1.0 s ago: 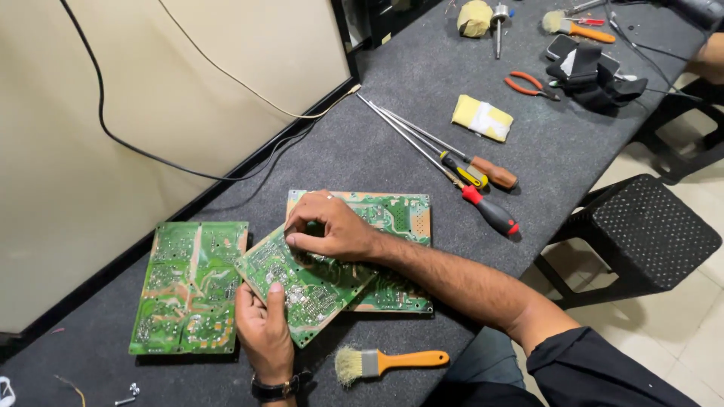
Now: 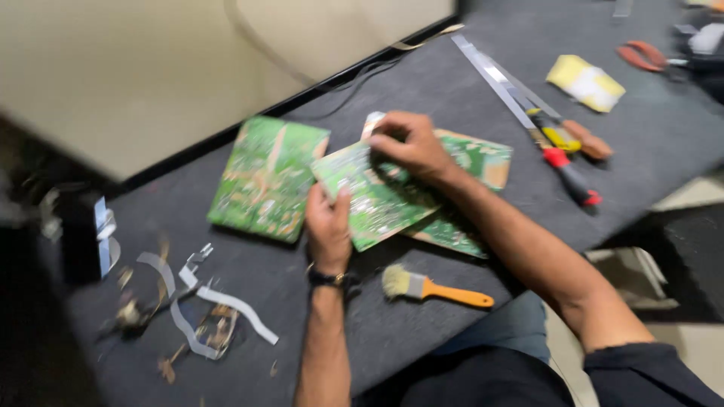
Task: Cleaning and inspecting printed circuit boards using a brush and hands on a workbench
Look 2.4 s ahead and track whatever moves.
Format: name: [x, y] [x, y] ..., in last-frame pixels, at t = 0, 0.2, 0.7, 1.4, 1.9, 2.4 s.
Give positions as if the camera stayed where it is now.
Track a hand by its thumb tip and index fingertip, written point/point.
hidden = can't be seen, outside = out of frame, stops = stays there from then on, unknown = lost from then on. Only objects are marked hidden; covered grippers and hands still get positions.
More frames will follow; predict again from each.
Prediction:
left hand: [346, 190]/[338, 180] [343, 190]/[338, 194] stops
right hand: [368, 140]/[369, 138] [371, 139]/[373, 137] [372, 148]/[378, 150] [368, 152]/[373, 153] stops

